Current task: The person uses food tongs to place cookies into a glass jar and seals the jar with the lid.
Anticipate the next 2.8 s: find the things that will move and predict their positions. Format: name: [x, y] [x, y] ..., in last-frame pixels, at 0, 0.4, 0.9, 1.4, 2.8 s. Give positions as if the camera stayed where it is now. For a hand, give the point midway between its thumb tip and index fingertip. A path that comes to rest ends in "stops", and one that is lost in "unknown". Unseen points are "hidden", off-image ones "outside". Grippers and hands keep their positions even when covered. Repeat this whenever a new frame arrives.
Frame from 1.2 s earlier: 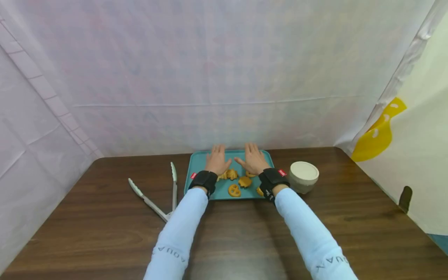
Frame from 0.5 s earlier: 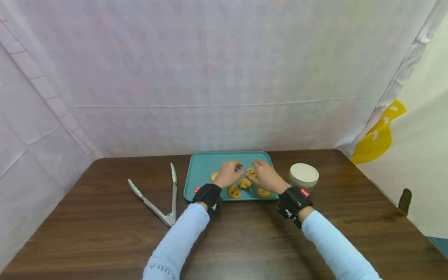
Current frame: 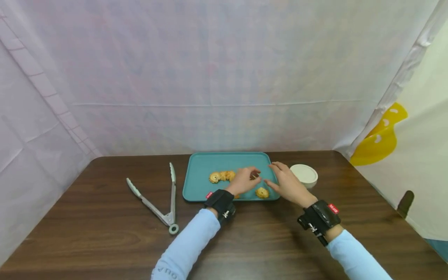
clear glass jar: [307, 187] [307, 187] [307, 187] [299, 187] [271, 191]
round white jar lid: [304, 174] [304, 174] [304, 174] [302, 174] [278, 180]
left hand: [258, 175] [274, 177] [285, 176] [290, 180] [275, 186]
right hand: [264, 173] [289, 172] [304, 173] [301, 176] [278, 182]

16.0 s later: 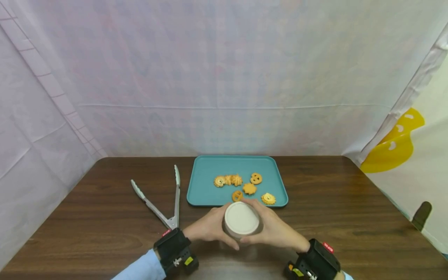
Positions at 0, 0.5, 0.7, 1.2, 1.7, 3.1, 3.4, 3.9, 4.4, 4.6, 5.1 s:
round white jar lid: [242, 219] [241, 219] [241, 219] [242, 218] [246, 213] [299, 223] [300, 227] stops
right hand: [238, 218] [235, 218] [235, 218] [237, 218] [243, 211] [294, 222] [294, 228] [290, 222] [258, 217] [251, 220] [241, 224]

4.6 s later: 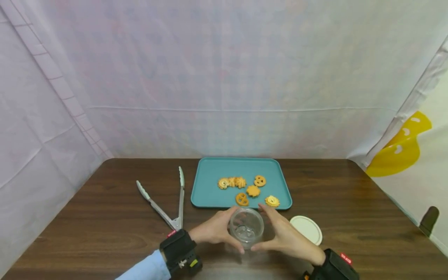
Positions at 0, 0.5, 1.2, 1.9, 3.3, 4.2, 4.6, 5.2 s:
metal tongs with mint tips: [169, 207] [169, 207] [169, 207] [169, 207] [159, 206] [155, 202] [160, 186] [174, 183]
left hand: [244, 229] [245, 230] [228, 213] [174, 196] [162, 192] [154, 187] [156, 179] [174, 179]
right hand: [254, 222] [245, 226] stops

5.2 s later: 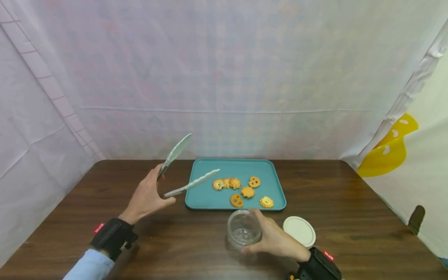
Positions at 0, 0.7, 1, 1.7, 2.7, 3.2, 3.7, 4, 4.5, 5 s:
metal tongs with mint tips: [169, 184] [176, 187] [179, 190] [187, 192] [184, 190] [181, 190] [179, 188] [182, 187] [189, 192] [197, 204]
pale scalloped cookie: [218, 184] [218, 184] [218, 184] [218, 184] [218, 184] [216, 181] [217, 178] [222, 178] [231, 186] [240, 204]
left hand: [169, 181] [178, 187] [180, 189] [187, 192] [184, 192] [182, 191] [179, 190] [182, 191] [185, 194] [191, 206]

